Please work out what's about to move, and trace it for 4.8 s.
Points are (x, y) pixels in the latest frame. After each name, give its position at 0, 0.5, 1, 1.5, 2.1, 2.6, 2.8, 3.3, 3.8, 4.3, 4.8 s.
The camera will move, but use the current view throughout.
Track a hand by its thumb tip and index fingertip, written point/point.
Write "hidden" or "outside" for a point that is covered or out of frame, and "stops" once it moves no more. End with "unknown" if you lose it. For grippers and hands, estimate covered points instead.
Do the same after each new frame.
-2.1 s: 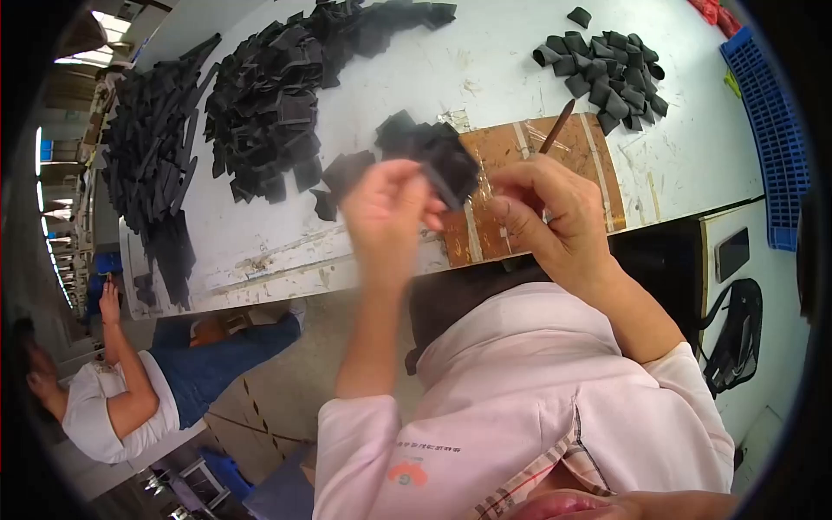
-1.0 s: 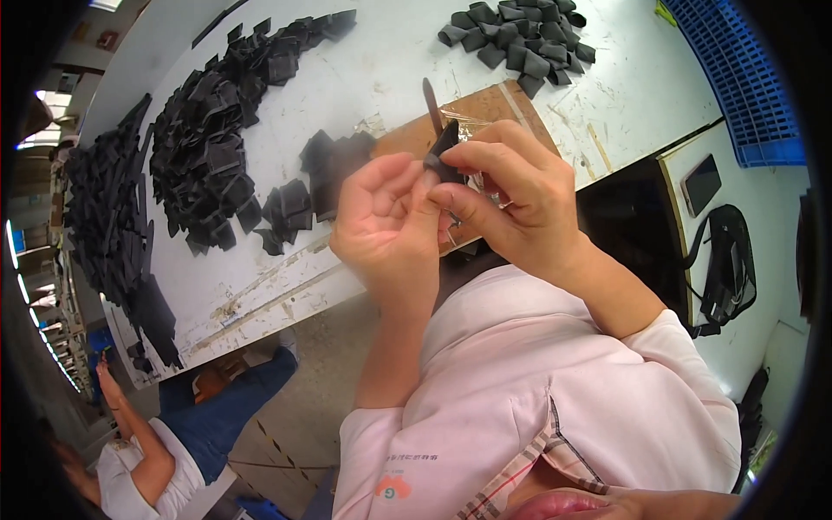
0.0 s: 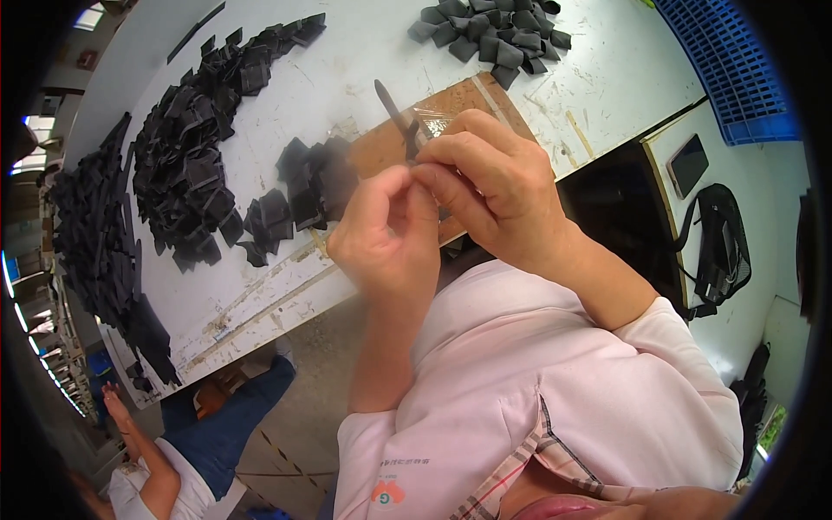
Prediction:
small black fabric sleeve: (413, 164) (411, 188) (375, 150) (390, 150) (341, 144) (391, 127) (419, 107) (458, 74) outside stops
small black fabric sleeve: hidden hidden hidden hidden hidden hidden hidden hidden (274, 145) (365, 180) (385, 193)
left hand: (421, 179)/(412, 178) (385, 192)/(380, 170) (321, 158)/(328, 118) (356, 144)/(373, 122) (292, 136)/(295, 120) (354, 124)/(344, 96) (400, 110)/(387, 85) (343, 130)/(345, 131) (275, 156)/(273, 156) (342, 190)/(340, 182) (371, 199)/(363, 195)
right hand: (426, 178)/(427, 157) (422, 177)/(430, 176) (371, 86)/(402, 130) (384, 103)/(413, 134) (389, 143)/(400, 105) (425, 126)/(427, 112) (425, 112)/(423, 101) (438, 71)/(439, 63) (431, 181)/(432, 184) (405, 201)/(415, 198) (420, 219)/(431, 219)

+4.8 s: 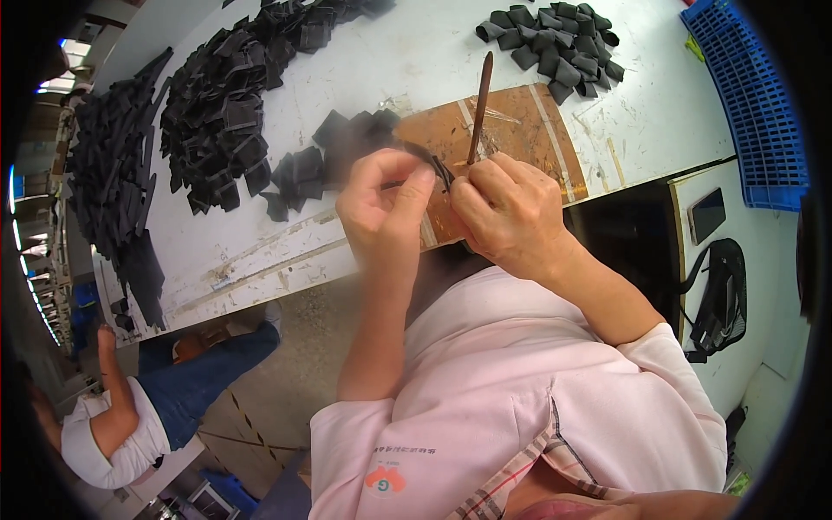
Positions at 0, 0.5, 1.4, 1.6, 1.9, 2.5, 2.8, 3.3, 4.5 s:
small black fabric sleeve: (437, 169) (432, 172) (452, 164) (451, 163) (463, 156) (479, 203) (479, 168) (464, 145) (459, 84)
left hand: (423, 170)/(415, 165) (426, 181)/(419, 173) (455, 182)/(452, 180) (454, 180)/(452, 174) (456, 174)/(452, 168) (475, 193)/(473, 192) (481, 184)/(479, 180) (463, 161)/(456, 155) (410, 86)/(432, 55)
right hand: (464, 202)/(476, 203) (456, 214)/(465, 211) (473, 173)/(480, 166) (472, 178)/(476, 169) (481, 172)/(486, 168) (488, 184)/(500, 193) (495, 181)/(500, 181) (485, 161)/(486, 150) (472, 50)/(488, 97)

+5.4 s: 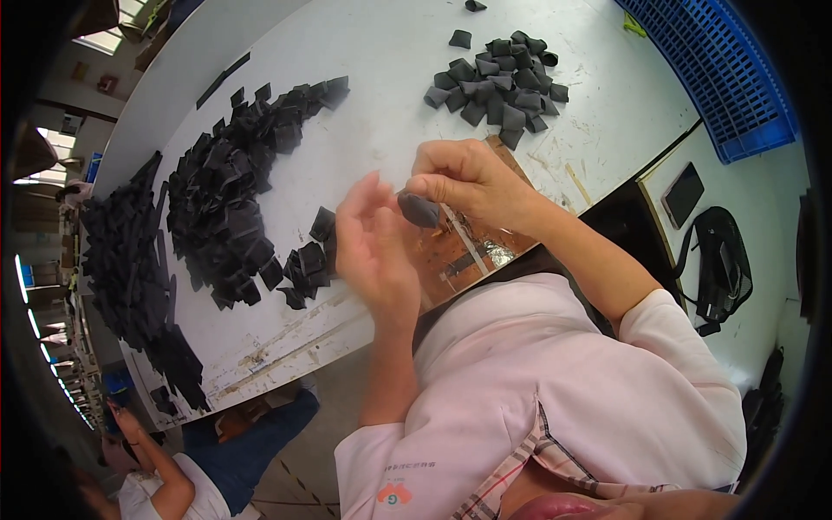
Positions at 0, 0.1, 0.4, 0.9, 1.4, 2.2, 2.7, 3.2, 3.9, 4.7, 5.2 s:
small black fabric sleeve: (419, 209) (428, 212) (419, 210) (402, 209) (448, 117) hidden hidden hidden hidden hidden hidden
small black fabric sleeve: hidden hidden hidden hidden hidden (386, 223) (402, 246) (422, 257) (431, 261) (440, 254) (441, 244)
left hand: (384, 207)/(374, 177) (391, 207)/(378, 172) (394, 205)/(391, 191) (374, 220)/(374, 206) (371, 216)/(373, 221) (376, 227)/(354, 221) (396, 253)/(381, 233) (390, 263)/(398, 251) (432, 265)/(430, 263) (435, 255)/(432, 254) (427, 241)/(424, 236)
right hand: (414, 187)/(426, 203) (427, 181)/(436, 184) (426, 231)/(422, 193) (427, 219)/(445, 209) (472, 128)/(454, 139) (424, 257)/(421, 247) (410, 238)/(410, 237) (423, 240)/(418, 249) (440, 270)/(448, 262) (456, 252)/(455, 246) (460, 221)/(460, 239)

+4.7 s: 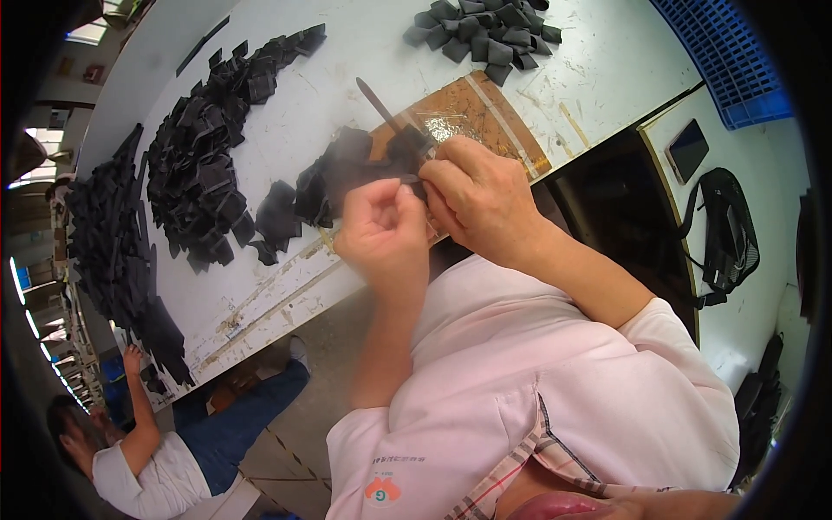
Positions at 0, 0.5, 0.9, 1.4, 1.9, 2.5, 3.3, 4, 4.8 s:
small black fabric sleeve: (415, 186) (415, 171) (375, 121) (382, 131) (384, 127) (348, 119) (363, 129) hidden hidden
small black fabric sleeve: hidden hidden hidden hidden hidden hidden hidden (360, 146) (414, 174)
left hand: (410, 187)/(405, 186) (399, 169)/(394, 161) (336, 129)/(340, 100) (348, 122)/(320, 90) (342, 110)/(340, 102) (288, 120)/(305, 109) (340, 123)/(351, 114) (341, 151)/(334, 149) (396, 181)/(398, 175)
right hand: (435, 184)/(432, 175) (436, 141)/(436, 162) (367, 77)/(398, 112) (382, 89)/(406, 108) (378, 147)/(385, 104) (373, 134)/(380, 101) (395, 93)/(395, 90) (425, 198)/(428, 182) (432, 189)/(442, 183)

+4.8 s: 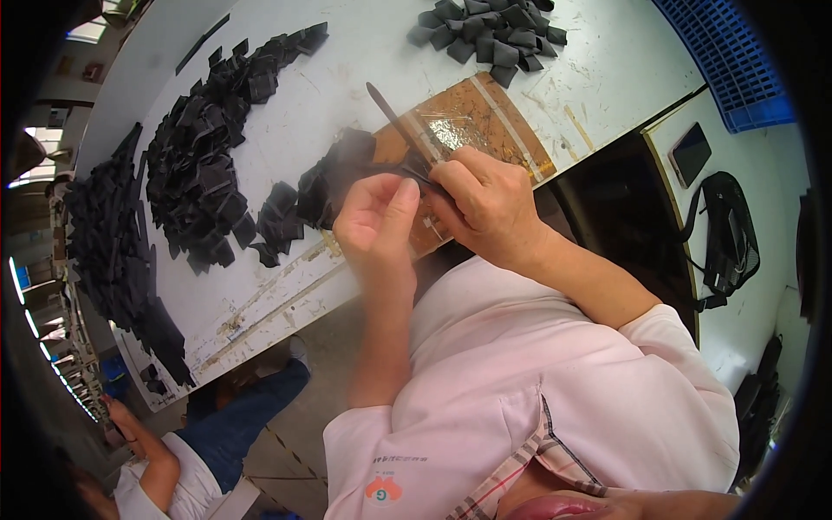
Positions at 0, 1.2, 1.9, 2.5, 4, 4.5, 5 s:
small black fabric sleeve: (419, 177) (413, 172) (353, 120) (384, 122) (360, 115) hidden hidden
small black fabric sleeve: (408, 176) (408, 176) (408, 176) (408, 176) (408, 176) (403, 181) (457, 182)
left hand: (400, 185)/(403, 178) (396, 173)/(393, 164) (318, 120)/(320, 103) (347, 134)/(363, 108) (360, 130)/(364, 129) (397, 185)/(389, 181) (423, 192)/(433, 170)
right hand: (436, 192)/(447, 186) (434, 165)/(435, 157) (369, 73)/(396, 118) (376, 93)/(402, 114) (393, 121)/(406, 114) (453, 174)/(463, 174) (463, 146)/(457, 159)

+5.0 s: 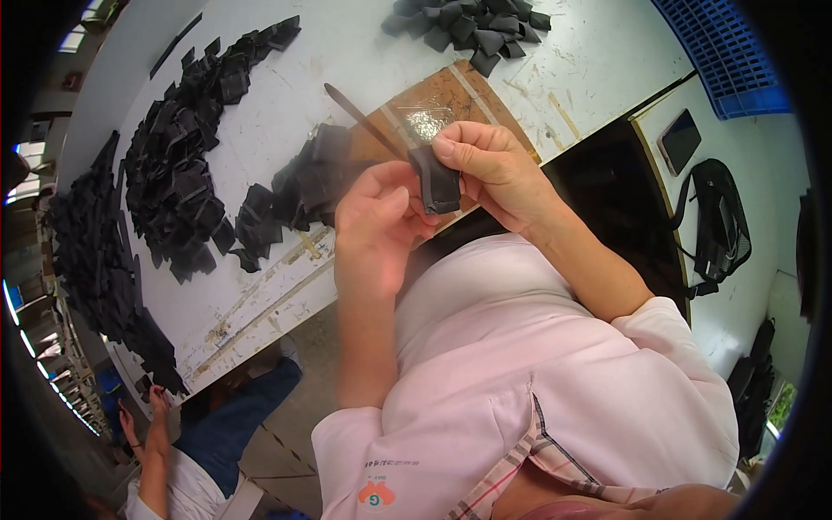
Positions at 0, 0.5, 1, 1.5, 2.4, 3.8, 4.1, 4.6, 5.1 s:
small black fabric sleeve: (437, 179) (434, 206) (393, 176) (393, 178) (363, 117) (328, 106) (347, 77) hidden hidden
small black fabric sleeve: hidden hidden hidden hidden hidden hidden hidden (389, 149) (402, 170)
left hand: (400, 192)/(412, 167) (407, 194)/(414, 188) (384, 175)/(382, 174) (370, 176)/(359, 159) (348, 121)/(305, 85) (338, 120)/(341, 110) (329, 149)/(312, 112) (391, 181)/(378, 165) (399, 188)/(394, 187)
right hand: (442, 141)/(436, 155) (426, 166)/(426, 178) (411, 177)/(408, 167) (408, 153)/(414, 172) (366, 87)/(388, 97) (370, 114)/(389, 106) (395, 102)/(404, 105) (418, 158)/(427, 180) (424, 186)/(429, 177)

